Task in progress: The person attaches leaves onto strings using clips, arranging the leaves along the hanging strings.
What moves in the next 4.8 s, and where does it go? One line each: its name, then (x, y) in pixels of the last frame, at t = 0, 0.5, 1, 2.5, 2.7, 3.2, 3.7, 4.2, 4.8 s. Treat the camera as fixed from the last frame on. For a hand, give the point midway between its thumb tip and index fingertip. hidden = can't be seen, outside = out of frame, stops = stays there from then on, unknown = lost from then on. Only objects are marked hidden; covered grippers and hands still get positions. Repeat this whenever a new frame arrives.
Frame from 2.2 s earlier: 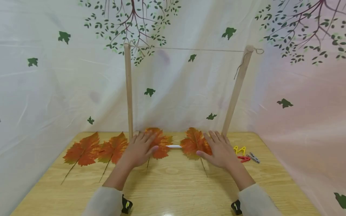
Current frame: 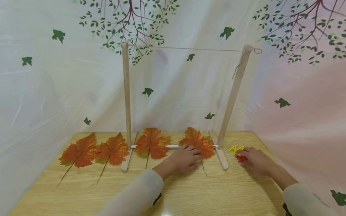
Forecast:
orange maple leaf: (197, 143) (197, 143) (197, 142) (198, 137) (197, 134) (198, 126) (201, 116) (206, 110) (213, 101)
red clothespin: (241, 158) (241, 159) (241, 158) (245, 130) (248, 122) (253, 99) (261, 65) (264, 40) (240, 30)
left hand: (202, 162) (204, 167) (204, 169) (206, 129) (205, 122) (206, 107) (211, 95) (214, 88) (222, 75)
right hand: (238, 159) (238, 160) (237, 161) (243, 134) (246, 126) (252, 102) (263, 68) (261, 39) (239, 25)

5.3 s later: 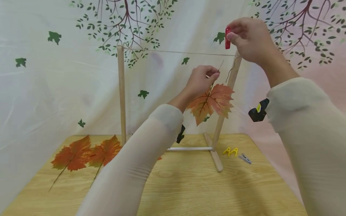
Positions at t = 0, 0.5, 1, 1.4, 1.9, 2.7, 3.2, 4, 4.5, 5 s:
orange maple leaf: (211, 101) (211, 101) (212, 101) (213, 99) (216, 98) (218, 97) (218, 97) (215, 98) stops
red clothespin: (228, 39) (225, 45) (224, 50) (223, 52) (223, 52) (223, 52) (223, 53) (222, 56) stops
left hand: (220, 75) (220, 73) (220, 71) (220, 69) (221, 68) (222, 66) (221, 68) (216, 74) (202, 85) (179, 102)
right hand: (228, 32) (226, 39) (224, 44) (224, 45) (224, 46) (224, 46) (224, 46) (229, 46) (242, 54) (254, 73)

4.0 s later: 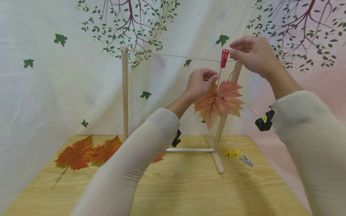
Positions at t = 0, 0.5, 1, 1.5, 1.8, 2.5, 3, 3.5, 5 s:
orange maple leaf: (158, 158) (158, 158) (158, 158) (158, 158) (158, 158) (158, 158) (158, 158) (150, 147) (150, 148)
left hand: (218, 76) (204, 87) (181, 104) (163, 124) (154, 140) (144, 158) (145, 162) (148, 165) (154, 163)
right hand: (231, 49) (244, 56) (256, 75) (254, 96) (249, 108) (244, 139) (246, 154) (244, 158) (243, 158)

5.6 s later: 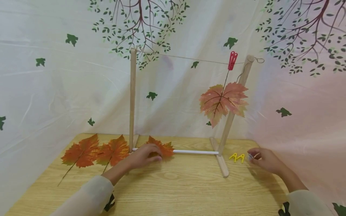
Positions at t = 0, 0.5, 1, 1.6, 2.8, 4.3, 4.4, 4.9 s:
orange maple leaf: (161, 148) (167, 147) (167, 143) (172, 137) (192, 108) (201, 102) stops
gray clothespin: (250, 157) (245, 153) (239, 150) (232, 144) (228, 109) (211, 50) (210, 50) (210, 52)
left hand: (163, 159) (164, 150) (167, 137) (175, 120) (196, 85) (205, 78) (206, 78) (203, 79)
right hand: (248, 157) (244, 153) (237, 151) (230, 145) (227, 110) (210, 43) stops

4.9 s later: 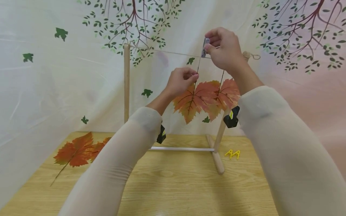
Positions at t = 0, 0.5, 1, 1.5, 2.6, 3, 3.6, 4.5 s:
orange maple leaf: (194, 100) (196, 100) (196, 99) (197, 98) (199, 97) (201, 96) (200, 97) (196, 99)
gray clothespin: (205, 48) (208, 47) (206, 49) (205, 52) (205, 54) (205, 53) (204, 55) (203, 57)
left hand: (199, 76) (201, 75) (202, 76) (203, 73) (204, 71) (204, 70) (203, 71) (200, 77)
right hand: (205, 41) (207, 40) (207, 42) (206, 44) (206, 46) (205, 45) (204, 47) (204, 50)

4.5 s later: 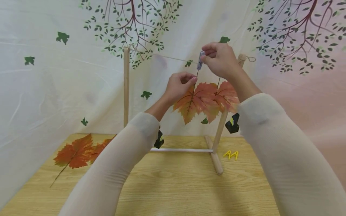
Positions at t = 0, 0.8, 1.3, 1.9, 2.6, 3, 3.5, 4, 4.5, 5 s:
orange maple leaf: (99, 149) (99, 149) (99, 149) (99, 149) (99, 149) (99, 149) (99, 149) (99, 149) (110, 150) (111, 150)
left hand: (197, 79) (180, 85) (169, 98) (153, 117) (130, 134) (119, 148) (106, 161) (101, 167) (104, 169) (106, 170)
right hand: (201, 52) (215, 48) (241, 55) (253, 82) (251, 113) (246, 127) (241, 142) (235, 154) (234, 156) (233, 159)

